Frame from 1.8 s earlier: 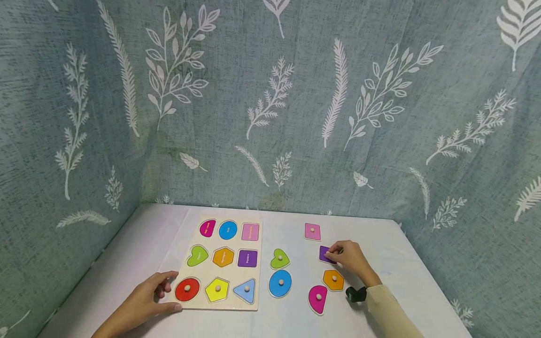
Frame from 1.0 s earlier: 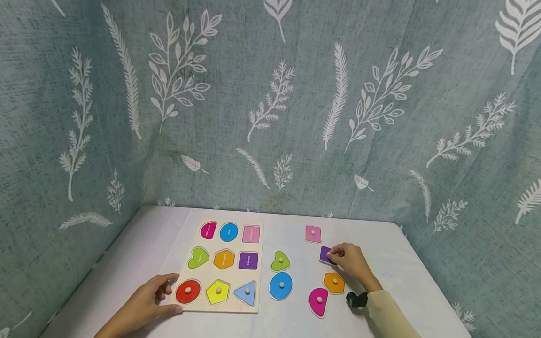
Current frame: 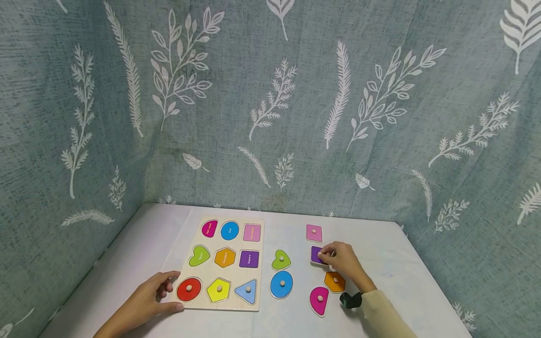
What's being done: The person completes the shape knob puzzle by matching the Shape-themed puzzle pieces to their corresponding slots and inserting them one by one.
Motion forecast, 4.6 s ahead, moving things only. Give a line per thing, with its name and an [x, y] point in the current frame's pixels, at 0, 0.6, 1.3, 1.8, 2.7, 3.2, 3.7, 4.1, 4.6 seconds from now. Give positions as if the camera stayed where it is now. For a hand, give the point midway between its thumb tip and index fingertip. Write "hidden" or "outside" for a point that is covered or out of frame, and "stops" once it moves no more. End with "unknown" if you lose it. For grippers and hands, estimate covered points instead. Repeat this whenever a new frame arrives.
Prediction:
purple square puzzle piece: [320, 255] [312, 256] [302, 254] [291, 254] [272, 255] [260, 256] [250, 257] stops
right hand: [313, 255] [304, 256] [294, 254] [283, 253] [264, 255] [252, 256] [244, 256] stops

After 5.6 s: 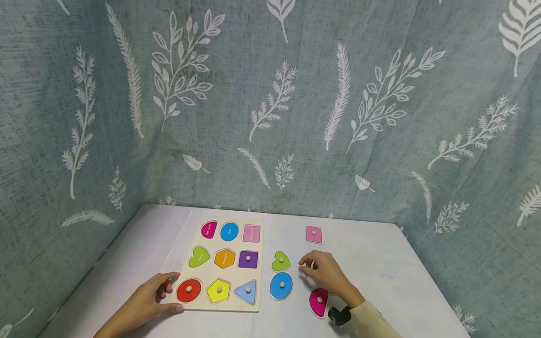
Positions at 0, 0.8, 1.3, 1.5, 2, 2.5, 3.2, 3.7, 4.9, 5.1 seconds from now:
orange hexagon puzzle piece: hidden [334, 282] [334, 283] [334, 283] [333, 281] [326, 277] [312, 272] [302, 269] [275, 262] [270, 263]
right hand: [293, 266] [323, 280] [327, 282] [328, 282] [327, 280] [320, 276] [305, 270] [295, 267] [269, 261] [264, 261]

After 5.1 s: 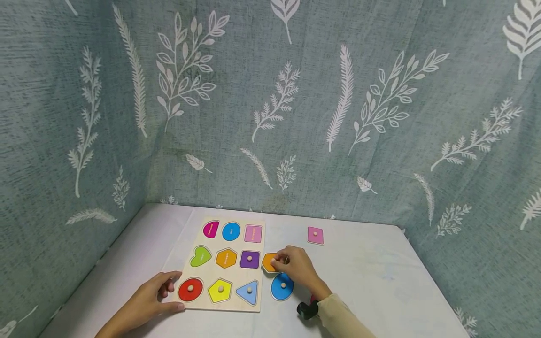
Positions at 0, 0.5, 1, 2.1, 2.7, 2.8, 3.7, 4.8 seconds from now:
orange hexagon puzzle piece: [272, 263] [263, 261] [254, 260] [230, 259] [227, 259] stops
right hand: [266, 261] [257, 259] [249, 257] [226, 257] [222, 257] [221, 256] [221, 255] [265, 256]

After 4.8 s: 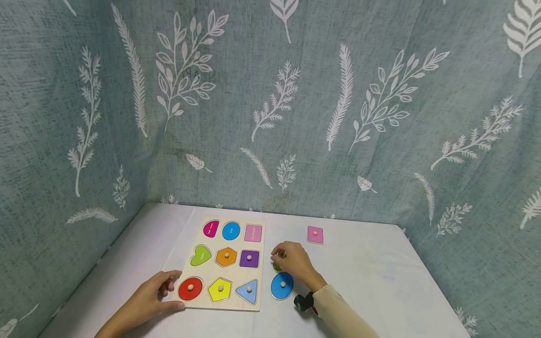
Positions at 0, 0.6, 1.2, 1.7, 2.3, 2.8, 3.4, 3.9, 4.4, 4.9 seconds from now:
green heart puzzle piece: [280, 263] [282, 260] [281, 260] [281, 260] [279, 257] [271, 254] [253, 253] [238, 253] [223, 254] [213, 254]
right hand: [265, 255] [278, 261] [276, 260] [275, 259] [272, 256] [264, 254] [248, 253] [233, 253] [219, 253] [209, 254]

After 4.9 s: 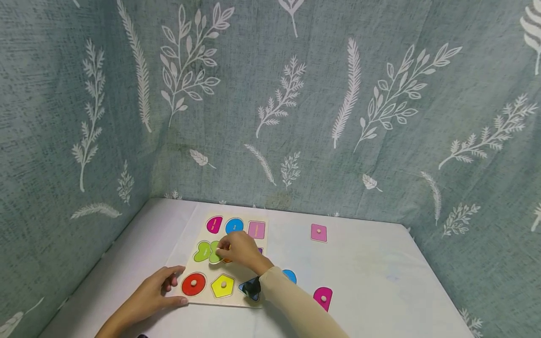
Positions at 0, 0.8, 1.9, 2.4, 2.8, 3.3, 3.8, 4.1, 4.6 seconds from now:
green heart puzzle piece: [216, 251] [206, 251] stops
right hand: [212, 251] [203, 251] [198, 249] [209, 245] [227, 247] [254, 241] [277, 236] [291, 236] [310, 235]

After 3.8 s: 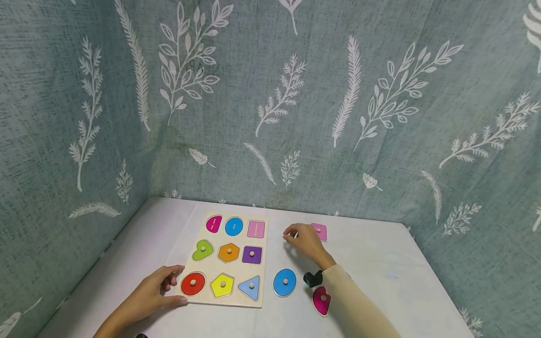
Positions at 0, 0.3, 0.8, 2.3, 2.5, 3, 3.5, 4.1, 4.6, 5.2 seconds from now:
pink rectangle puzzle piece: [320, 231] [319, 231] [319, 232] [319, 231] [319, 231] [318, 232] [309, 234] [295, 233] [282, 232] [268, 232]
right hand: [277, 235] [291, 235] [310, 234] [312, 231] [311, 230] [310, 232] [302, 233] [287, 234] [275, 232] [262, 232]

